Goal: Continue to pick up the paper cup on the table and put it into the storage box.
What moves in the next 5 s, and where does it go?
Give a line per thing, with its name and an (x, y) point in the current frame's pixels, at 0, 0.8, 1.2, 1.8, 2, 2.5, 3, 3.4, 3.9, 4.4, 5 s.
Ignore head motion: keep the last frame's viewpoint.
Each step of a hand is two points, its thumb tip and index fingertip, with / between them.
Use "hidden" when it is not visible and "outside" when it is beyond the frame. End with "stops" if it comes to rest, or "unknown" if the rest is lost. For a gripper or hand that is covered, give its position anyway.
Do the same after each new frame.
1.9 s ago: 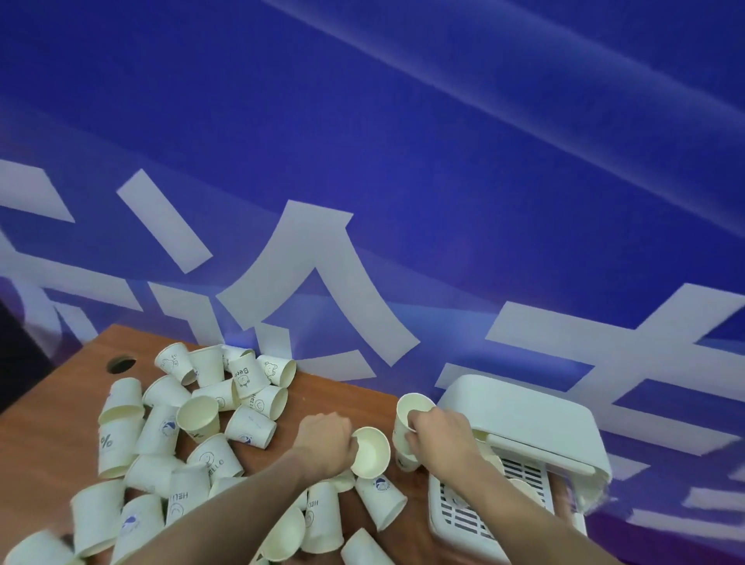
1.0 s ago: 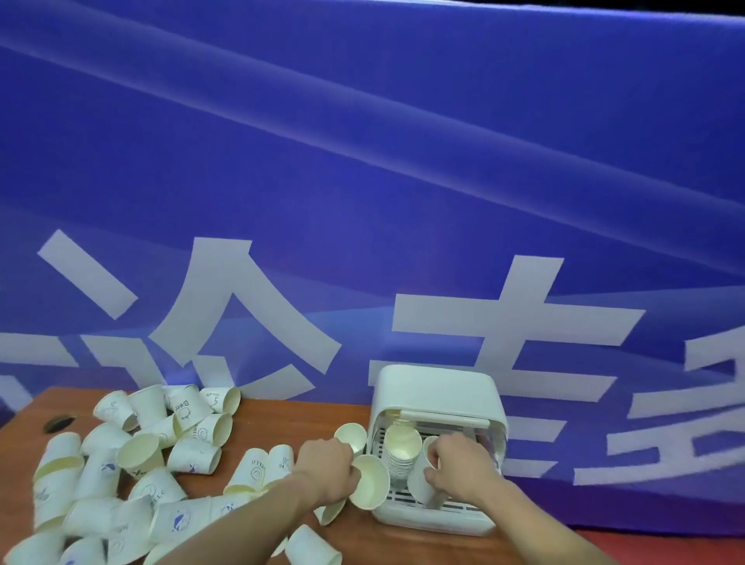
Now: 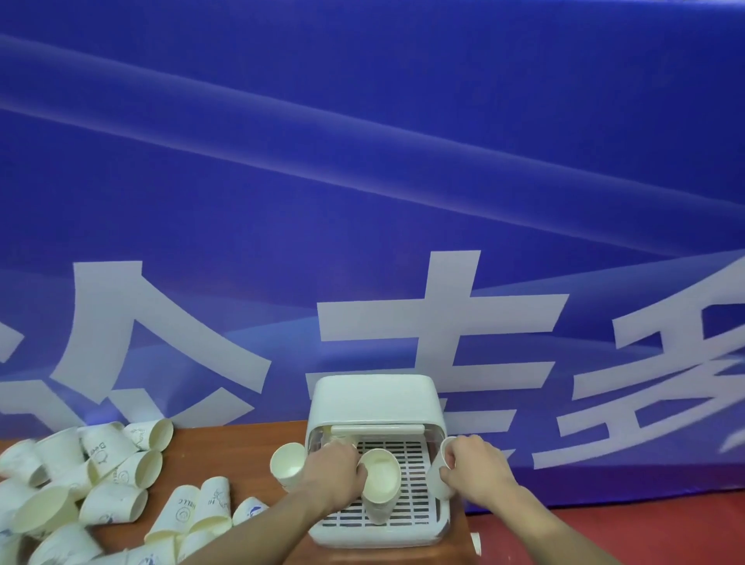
white paper cup: (441, 468) (442, 472) (417, 465) (392, 459) (387, 460) (378, 473) (375, 484) (378, 482) stops
left hand: (359, 463)/(350, 477) (375, 458)/(359, 464) (368, 459)/(355, 472) (335, 471)/(320, 477) (330, 470)/(316, 474) (328, 472)/(316, 478) (316, 466)/(304, 475) (285, 479)/(271, 488) (216, 501)/(205, 512) (189, 493)/(181, 493) (206, 505)/(191, 494)
right hand: (443, 467)/(455, 471) (440, 466)/(449, 472) (419, 465)/(426, 466) (392, 474)/(401, 476) (386, 474)/(392, 476) (382, 487)/(390, 486) (382, 493)/(384, 481) (333, 493)/(348, 490) (284, 504)/(297, 496) (261, 496)/(274, 493) (269, 459)/(275, 450)

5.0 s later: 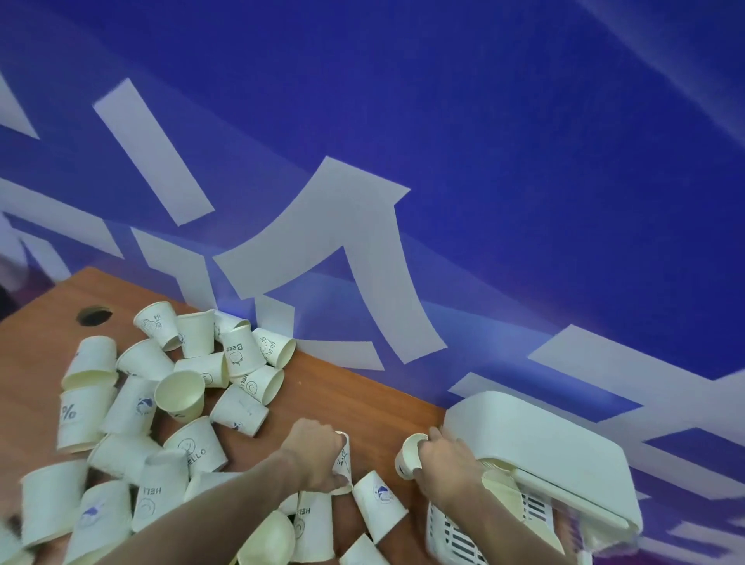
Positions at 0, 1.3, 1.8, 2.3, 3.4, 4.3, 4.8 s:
white paper cup: (411, 456) (409, 458) (424, 508) (500, 559) outside outside (608, 558)
white paper cup: (341, 463) (353, 438) (377, 474) (461, 540) outside outside outside
left hand: (346, 475)/(327, 449) (341, 417)/(330, 421) (363, 453)/(344, 449) (433, 518)/(417, 528) (558, 553)/outside (547, 543)/(520, 558) (511, 534)/(482, 546)
right hand: (421, 459)/(422, 446) (422, 467)/(417, 463) (438, 540)/(446, 530) outside outside outside outside

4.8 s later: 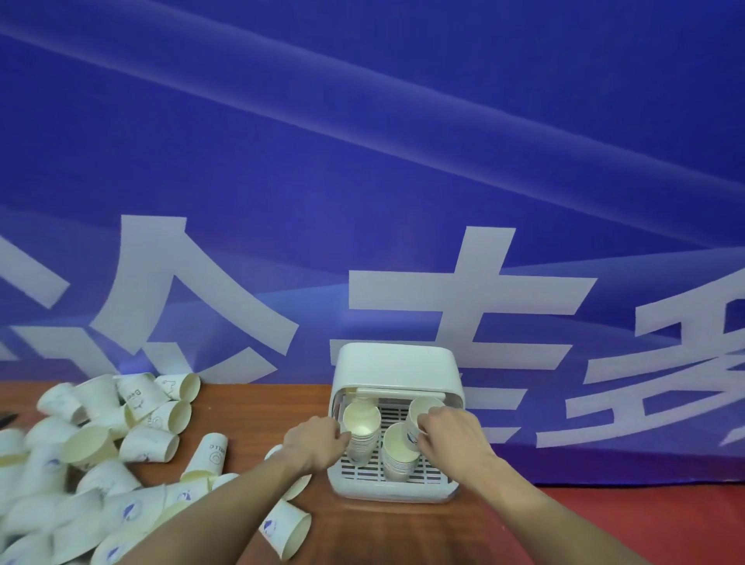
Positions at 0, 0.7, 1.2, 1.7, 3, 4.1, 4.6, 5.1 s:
white paper cup: (423, 418) (398, 438) (399, 440) (403, 440) hidden hidden hidden hidden
stack of white paper cups: (398, 460) (398, 460) (398, 460) (398, 460) (411, 421) (400, 415) stops
left hand: (351, 430)/(335, 449) (311, 436)/(301, 451) (343, 449)/(331, 466) (394, 444)/(389, 453) (403, 411)/(396, 412) (357, 451)/(349, 436) (251, 460)/(245, 433) (184, 464)/(184, 454)
right hand: (427, 426)/(430, 429) (399, 450)/(405, 451) (403, 443)/(413, 446) (424, 431)/(419, 436) (414, 408)/(409, 405) (374, 444)/(368, 457) (292, 453)/(297, 451) (273, 459)/(277, 468)

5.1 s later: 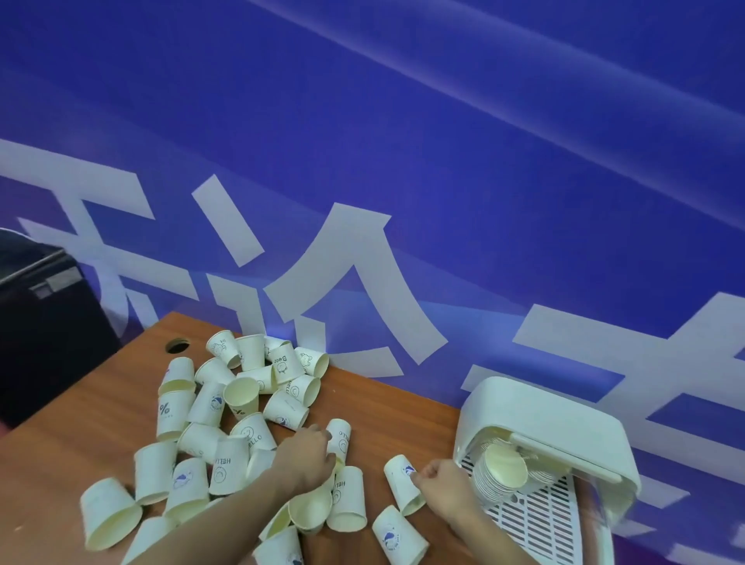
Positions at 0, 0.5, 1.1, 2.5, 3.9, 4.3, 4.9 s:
white paper cup with HELLO print: (338, 440) (336, 440) (336, 441) (482, 499) (534, 507) (543, 509) (533, 515)
white paper cup with blue logo: (405, 483) (405, 482) (407, 485) (522, 519) (593, 534) (586, 517) (539, 499)
left hand: (332, 449)/(328, 437) (316, 445)/(314, 438) (319, 439)/(317, 437) (469, 487)/(455, 497) (525, 510)/(523, 534) (535, 506)/(515, 524) (479, 501)/(454, 468)
right hand: (414, 477)/(418, 489) (408, 480)/(422, 498) (406, 491)/(414, 516) (543, 534)/(560, 552) (617, 539)/(617, 550) (605, 530)/(612, 546) (564, 523)/(553, 520)

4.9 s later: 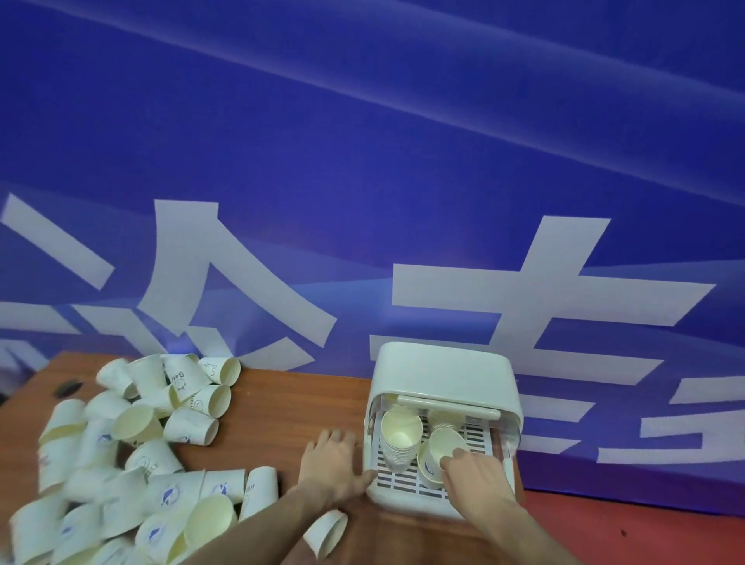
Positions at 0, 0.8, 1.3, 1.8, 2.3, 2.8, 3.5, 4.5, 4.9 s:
white paper cup with blue logo: (445, 450) (432, 455) (435, 462) (435, 462) (435, 462) (435, 462) (435, 462) hidden hidden
white paper cup with HELLO print: (260, 493) (260, 493) (260, 493) (265, 511) (268, 485) (271, 488) (347, 491) (440, 452) (439, 457)
white paper cup with blue logo: (325, 532) (325, 532) (325, 532) (322, 484) (323, 480) (308, 466) (390, 501) (518, 487) (510, 481)
left hand: (374, 471)/(355, 442) (342, 473)/(327, 439) (276, 488)/(264, 449) (259, 510)/(254, 480) (249, 493)/(250, 488) (246, 471)/(244, 470) (319, 493)/(308, 507) (427, 460)/(423, 472) (431, 459)/(422, 479)
right hand: (455, 469)/(449, 468) (427, 522)/(434, 507) (339, 492)/(349, 477) (332, 487)/(350, 482) (331, 481)/(351, 481) (319, 475)/(324, 480) (401, 513)/(410, 523) (522, 498)/(534, 513) (515, 492)/(523, 503)

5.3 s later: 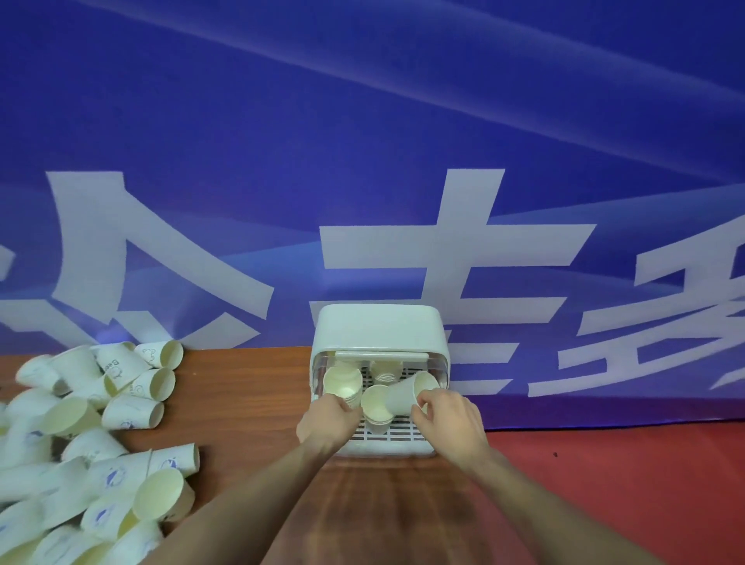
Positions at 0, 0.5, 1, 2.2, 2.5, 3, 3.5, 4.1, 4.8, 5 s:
white paper cup with blue logo: (410, 393) (386, 392) (377, 406) (375, 402) (375, 402) (375, 402) hidden hidden hidden hidden
left hand: (361, 408)/(351, 426) (308, 414)/(296, 421) (305, 417)/(292, 422) (239, 441)/(228, 417) (165, 455)/(155, 430) (47, 452)/(35, 434) (45, 426)/(46, 416) (71, 419)/(68, 434) (67, 415)/(64, 432) (60, 410)/(59, 426)
right hand: (418, 404)/(423, 413) (393, 406)/(393, 408) (382, 419)/(385, 419) (253, 453)/(264, 412) (190, 457)/(207, 416) (109, 450)/(130, 416) (105, 403)/(122, 390) (134, 384)/(142, 386) (155, 377)/(154, 381) (161, 375)/(160, 381)

